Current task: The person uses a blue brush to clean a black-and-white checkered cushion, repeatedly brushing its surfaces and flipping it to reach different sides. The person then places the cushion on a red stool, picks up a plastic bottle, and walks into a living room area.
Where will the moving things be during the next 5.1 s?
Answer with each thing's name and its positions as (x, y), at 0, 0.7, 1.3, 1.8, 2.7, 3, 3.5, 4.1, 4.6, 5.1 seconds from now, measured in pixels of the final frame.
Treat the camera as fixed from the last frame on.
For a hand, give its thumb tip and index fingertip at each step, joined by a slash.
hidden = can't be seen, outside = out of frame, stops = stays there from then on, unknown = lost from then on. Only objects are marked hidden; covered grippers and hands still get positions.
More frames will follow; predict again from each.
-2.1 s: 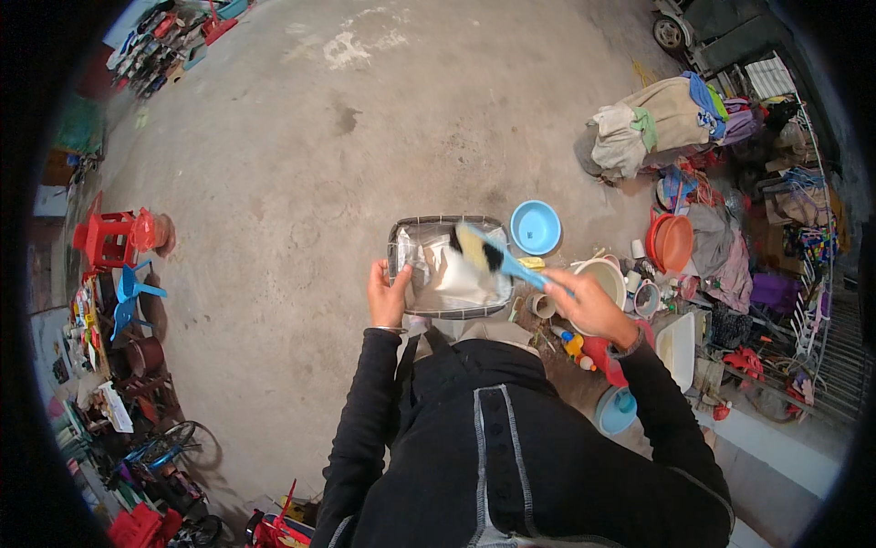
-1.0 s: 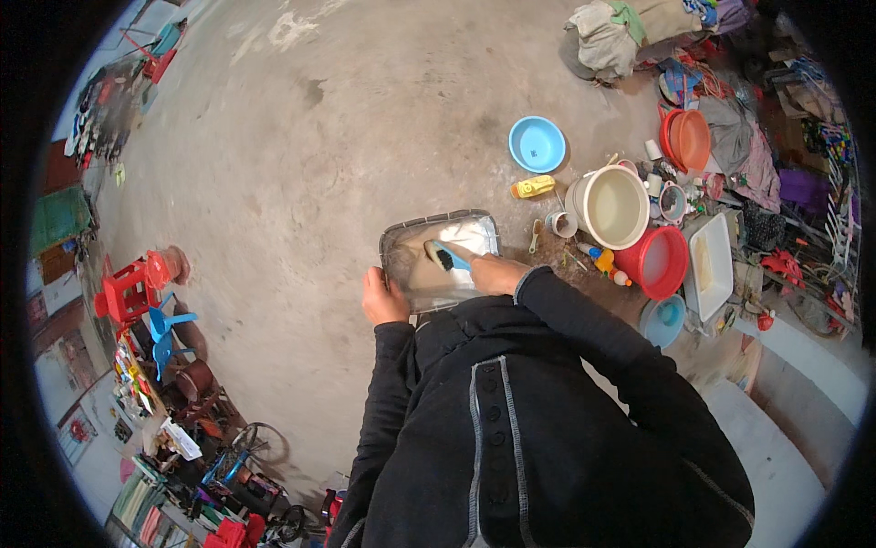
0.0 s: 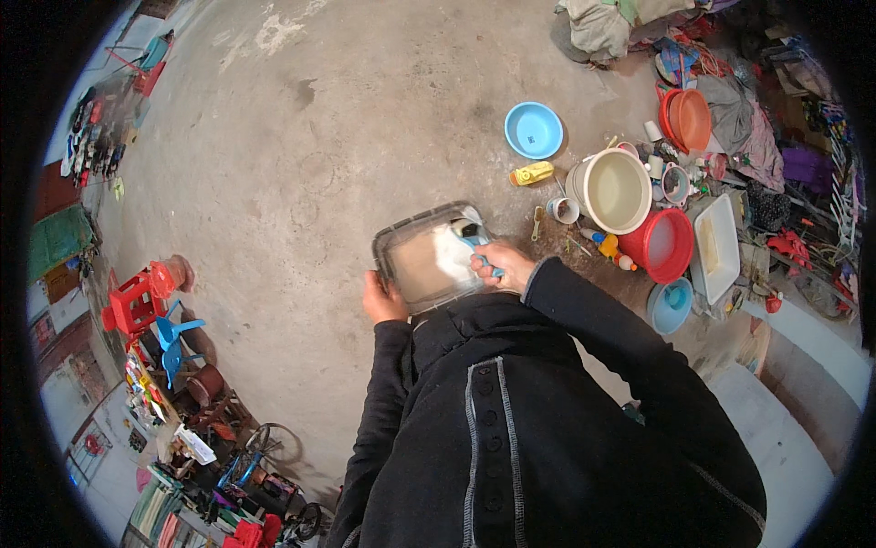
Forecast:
black-and-white checkered fabric basket: (433, 258) (451, 257) (446, 238) (431, 224) (338, 250) (341, 276) (367, 256) (340, 246) (297, 271) (213, 297)
blue scrub brush: (475, 242) (450, 261) (475, 258) (464, 210) (544, 185) (539, 171) (531, 142) (514, 129) hidden hidden
left hand: (389, 278)/(382, 278) (406, 273)/(401, 265) (417, 254)/(412, 246) (397, 238)/(390, 228) (313, 271)/(303, 284) (317, 301)/(308, 316) (340, 278)/(332, 282) (326, 287)/(323, 290) (294, 311)/(293, 305) (218, 325)/(219, 324)
right hand: (473, 252)/(473, 258) (477, 269)/(480, 268) (479, 260)/(483, 255) (474, 222)/(480, 230) (543, 202)/(540, 207) (544, 182)/(539, 187) (537, 163)/(533, 165) (468, 164)/(469, 171) (470, 190)/(477, 196) (198, 245)/(210, 240)

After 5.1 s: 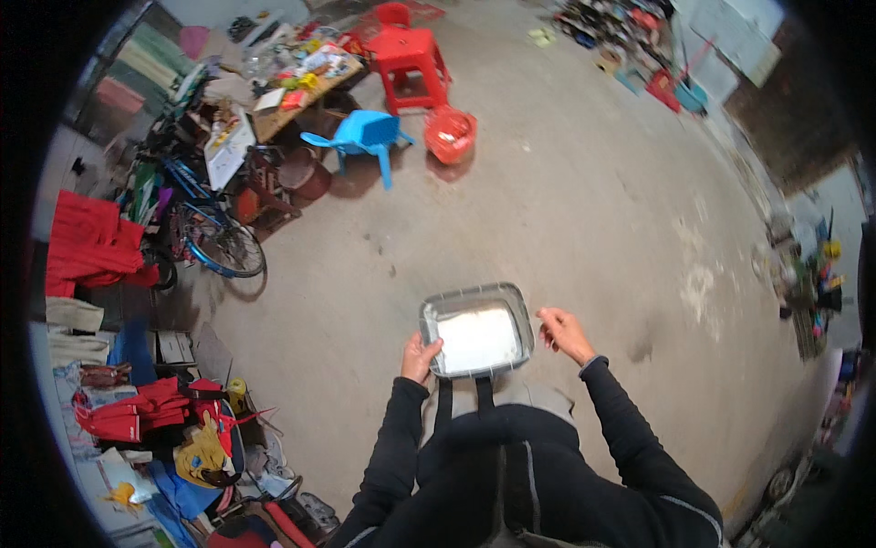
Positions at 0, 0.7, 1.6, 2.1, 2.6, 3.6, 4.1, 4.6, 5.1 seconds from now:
black-and-white checkered fabric basket: (475, 330) (439, 141) (486, 22) (476, 21) (478, 12) (409, 35) stops
left hand: (441, 342)/(437, 331) (430, 180)/(424, 177) (464, 88)/(456, 87) (466, 68)/(462, 69) (505, 56)/(503, 59) (415, 81)/(407, 92) (460, 65)/(458, 75) (459, 55)/(460, 63) (443, 12)/(444, 19)
right hand: (542, 317)/(542, 325) (504, 177)/(506, 164) (516, 48)/(516, 42) (532, 31)/(535, 32) (535, 2)/(538, 10) (527, 10)/(535, 19) (516, 12)/(523, 17) (511, 4)/(515, 7) outside

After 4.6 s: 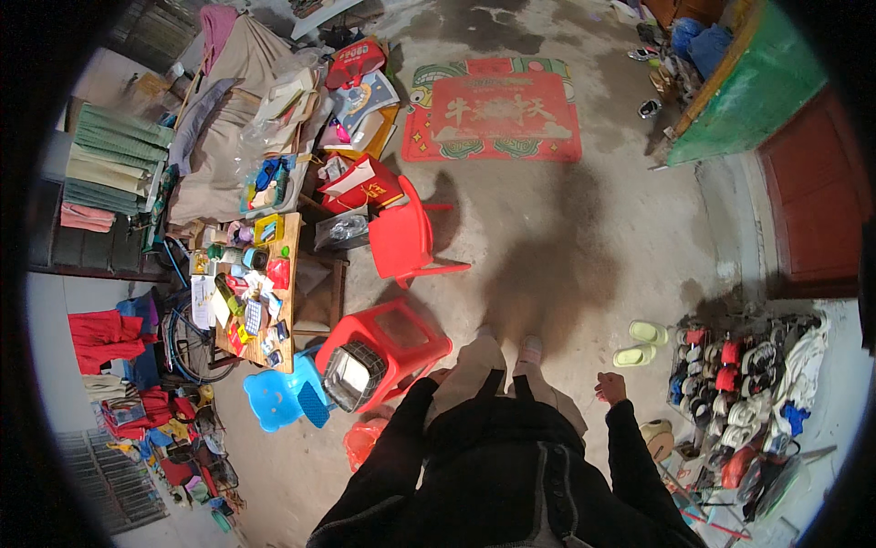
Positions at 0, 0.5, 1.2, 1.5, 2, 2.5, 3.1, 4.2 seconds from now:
clear plastic bottle with blue and white label: hidden hidden hidden hidden hidden hidden (356, 234) (389, 264)
clear plastic bag: (345, 229) (345, 229) (345, 229) (345, 229) (345, 229) (345, 229) (345, 229) (367, 284)
left hand: (454, 369)/(455, 368) (489, 287)/(485, 294) (479, 233)/(477, 248) (473, 231)/(478, 245) (439, 179)/(448, 196) (400, 184)/(405, 186) (370, 226)/(372, 231) (396, 243)/(398, 249)
right hand: (597, 371)/(595, 380) (615, 312)/(614, 320) (585, 156)/(590, 163) (539, 94)/(546, 99) (438, 93)/(446, 96) (413, 107)/(420, 106) (441, 120)/(444, 114) (440, 120)/(446, 119)

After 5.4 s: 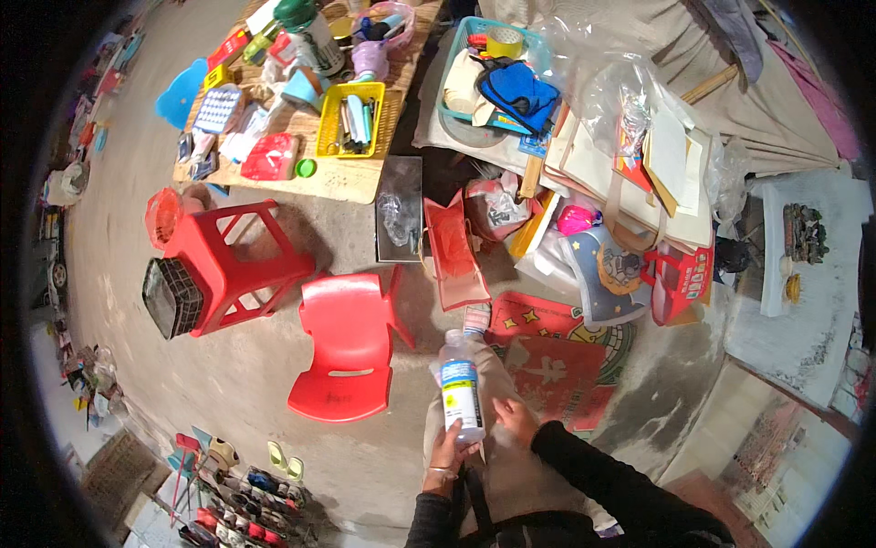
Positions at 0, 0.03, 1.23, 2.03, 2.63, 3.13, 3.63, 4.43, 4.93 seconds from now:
clear plastic bottle with blue and white label: (460, 389) (464, 390) (235, 498) (147, 448) (127, 432) (122, 425) (71, 324) (55, 292) (51, 273)
small clear bottle cap: (454, 336) (459, 337) (232, 477) (125, 434) (84, 343) (81, 302) (67, 271) (51, 268) (49, 254)
left hand: (457, 422)/(459, 419) (461, 425)/(461, 421) (228, 514)/(230, 503) (150, 455)/(160, 450) (120, 446)/(130, 459) (115, 428)/(122, 446) (68, 333)/(72, 344) (55, 308)/(59, 306) (49, 285)/(52, 284)
right hand: (495, 405)/(498, 413) (494, 403)/(495, 413) (219, 469)/(234, 475) (129, 443)/(124, 433) (86, 349)/(82, 340) (82, 310)/(82, 301) (68, 278)/(68, 269) (50, 268)/(52, 267) (48, 253)/(50, 255)

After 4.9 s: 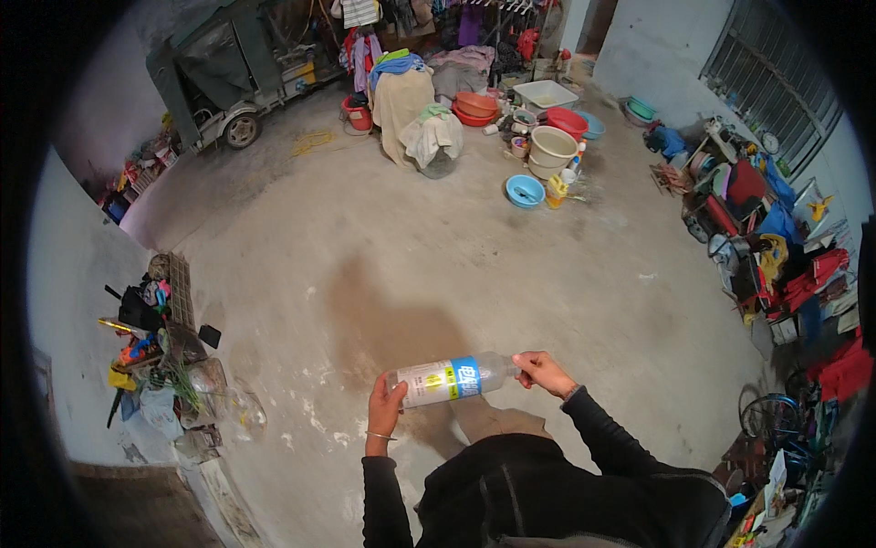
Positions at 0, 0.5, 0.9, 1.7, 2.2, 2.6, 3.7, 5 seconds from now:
clear plastic bottle with blue and white label: (446, 379) (327, 315) (309, 240) (227, 200) (218, 174) (190, 177) (167, 167) (148, 159)
small clear bottle cap: (515, 366) (355, 246) (341, 203) (240, 156) (231, 143) (200, 151) (173, 150) hidden
left hand: (402, 382)/(396, 371) (281, 325)/(305, 334) (267, 233)/(269, 228) (200, 201)/(203, 205) (191, 169)/(190, 170) (169, 171)/(165, 175) (153, 160)/(150, 164) (141, 155)/(147, 153)
right hand: (516, 358)/(517, 375) (357, 251)/(346, 243) (338, 189)/(349, 213) (237, 151)/(240, 160) (229, 137)/(231, 146) (198, 148)/(200, 152) (173, 146)/(175, 150) (177, 137)/(176, 139)

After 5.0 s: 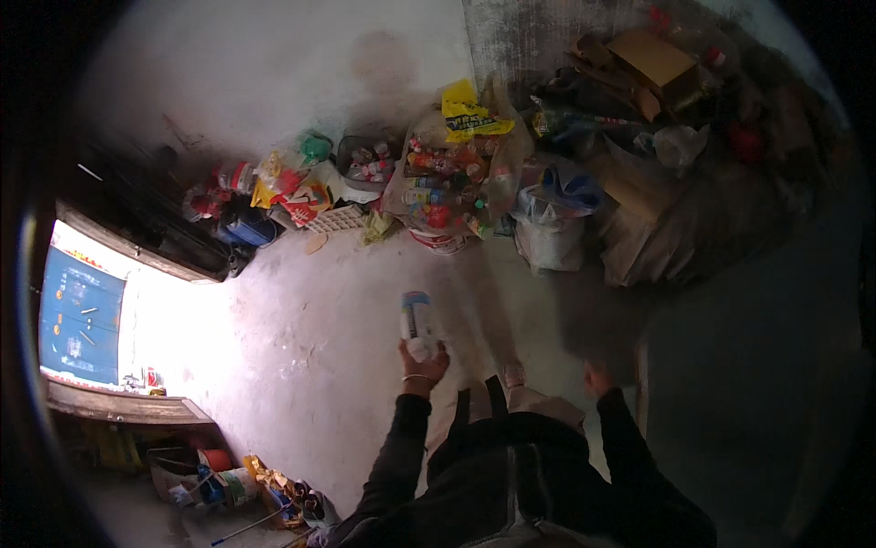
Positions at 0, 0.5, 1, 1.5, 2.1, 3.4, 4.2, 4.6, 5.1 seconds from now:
clear plastic bottle with blue and white label: (418, 323) (397, 218) (380, 155) (380, 155) hidden hidden hidden hidden hidden
left hand: (398, 340)/(433, 338) (378, 219)/(402, 223) (404, 204)/(409, 204) (448, 314)/(446, 323) (536, 373)/(528, 369) (633, 519)/(633, 516) outside outside outside
right hand: (586, 368)/(585, 379) (565, 436)/(569, 444) (536, 382)/(534, 389) (493, 468)/(486, 468) (501, 518)/(492, 516) outside outside outside outside

